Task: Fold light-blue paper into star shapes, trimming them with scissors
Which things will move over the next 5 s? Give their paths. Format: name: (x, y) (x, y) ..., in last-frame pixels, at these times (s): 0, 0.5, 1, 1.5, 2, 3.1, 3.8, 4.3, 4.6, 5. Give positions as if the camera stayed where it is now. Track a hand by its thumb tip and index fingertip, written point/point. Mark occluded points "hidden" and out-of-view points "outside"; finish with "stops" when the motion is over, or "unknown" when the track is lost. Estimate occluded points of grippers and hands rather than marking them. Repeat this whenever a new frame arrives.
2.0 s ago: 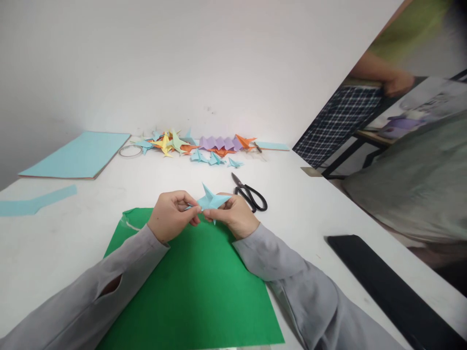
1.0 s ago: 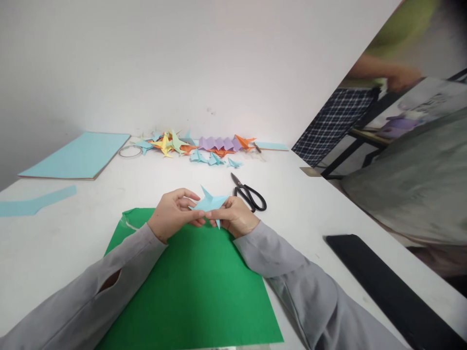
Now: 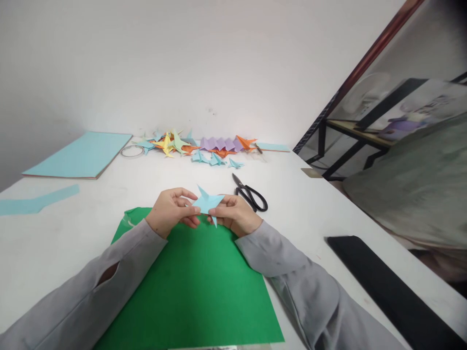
left hand: (208, 211)/(197, 199) (209, 211)/(197, 200) (209, 210)/(197, 200) (210, 217)/(200, 200) (205, 208)/(201, 196) (206, 206)/(201, 204) (206, 207)/(203, 209) (212, 211)/(199, 204) (208, 205)/(196, 200) (209, 206)/(195, 199)
right hand: (208, 215)/(210, 207) (207, 221)/(204, 206) (207, 218)/(208, 208) (205, 222)/(209, 214) (209, 212)/(210, 205) (207, 204)/(215, 210) (203, 208)/(209, 211) (204, 207)/(209, 212) (207, 202)/(211, 211) (210, 195)/(208, 210)

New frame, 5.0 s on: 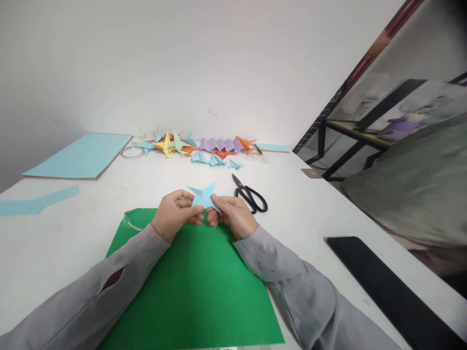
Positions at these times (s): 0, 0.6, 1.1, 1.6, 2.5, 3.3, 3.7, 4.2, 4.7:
left hand: (209, 207)/(195, 200) (212, 213)/(202, 201) (214, 214)/(205, 204) (214, 213)/(203, 203) (209, 214)/(206, 204) (209, 219)/(206, 203) (208, 216)/(206, 209) (210, 215)/(198, 219) (211, 216)/(197, 219)
right hand: (209, 196)/(208, 211) (207, 205)/(212, 211) (205, 203)/(212, 212) (204, 204)/(212, 215) (203, 211)/(210, 214) (205, 212)/(211, 216) (205, 215)/(211, 218) (202, 221)/(210, 220) (204, 217)/(211, 217)

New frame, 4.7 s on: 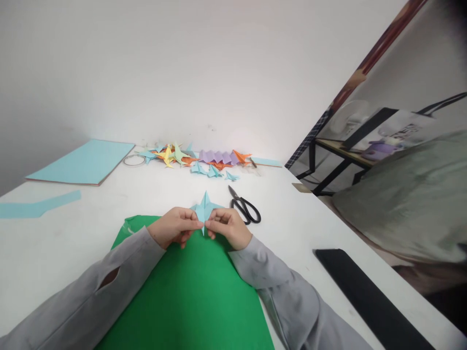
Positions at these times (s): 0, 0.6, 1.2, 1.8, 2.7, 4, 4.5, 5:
light-blue origami star: (204, 210) (199, 218) (197, 209) (197, 212) stops
left hand: (209, 225)/(194, 228) (206, 218)/(204, 218) (208, 215)/(200, 213) (207, 217)/(200, 214) (208, 223)/(202, 221) (208, 218)/(195, 223) (209, 224)/(193, 225) (207, 221)/(198, 223)
right hand: (202, 226)/(209, 226) (201, 232)/(207, 233) (198, 229)/(198, 225) (202, 215)/(209, 220) (201, 217)/(212, 218) (201, 219)/(214, 218) (200, 219)/(213, 219) (199, 217)/(207, 227)

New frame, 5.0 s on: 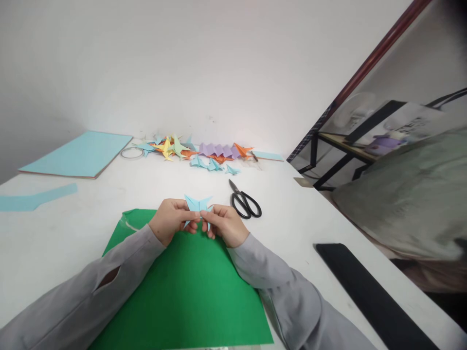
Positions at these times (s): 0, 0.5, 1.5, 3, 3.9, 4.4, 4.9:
left hand: (207, 215)/(198, 217) (209, 213)/(201, 221) (210, 212)/(197, 219) (209, 216)/(207, 228) (211, 212)/(207, 223) (214, 218)/(210, 232) (210, 217)/(205, 228)
right hand: (199, 210)/(207, 221) (202, 209)/(209, 219) (201, 206)/(204, 224) (203, 207)/(209, 232) (208, 198)/(208, 223) (209, 201)/(214, 229) (202, 205)/(207, 231)

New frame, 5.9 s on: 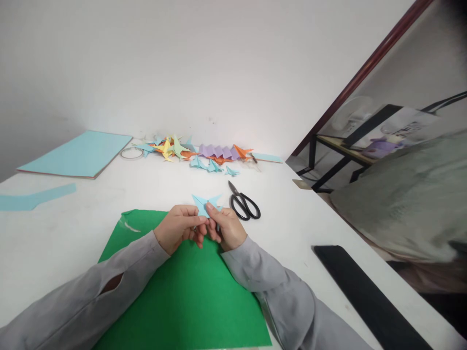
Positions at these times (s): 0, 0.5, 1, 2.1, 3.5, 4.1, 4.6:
light-blue origami star: (206, 207) (203, 203) (201, 202) stops
left hand: (210, 218)/(204, 228) (207, 213)/(200, 219) (202, 205)/(200, 208) (207, 210)/(204, 207) (205, 211)/(202, 210) (204, 211)/(202, 211) (203, 209)/(200, 208)
right hand: (207, 202)/(210, 230) (210, 202)/(211, 213) (205, 209)/(210, 207) (205, 209)/(207, 206) (203, 210)/(201, 210) (203, 209)/(207, 210) (205, 207)/(210, 209)

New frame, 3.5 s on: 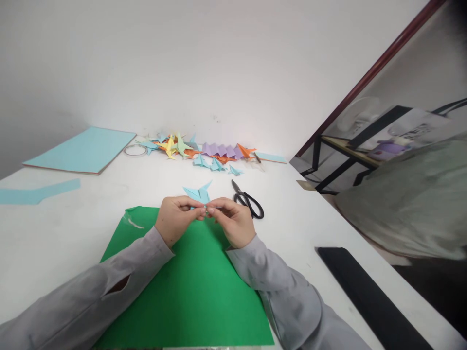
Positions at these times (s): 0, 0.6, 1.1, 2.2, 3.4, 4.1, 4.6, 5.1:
left hand: (209, 210)/(206, 208) (208, 209)/(206, 209) (207, 208)/(204, 206) (209, 207)/(193, 203) (212, 208)/(191, 200) (211, 210)/(189, 199) (209, 210)/(190, 200) (213, 211)/(194, 202)
right hand: (207, 208)/(205, 208) (207, 207)/(211, 208) (209, 205)/(214, 207) (209, 206)/(219, 200) (208, 209)/(216, 201) (210, 206)/(212, 199) (204, 211)/(210, 217) (208, 209)/(209, 219)

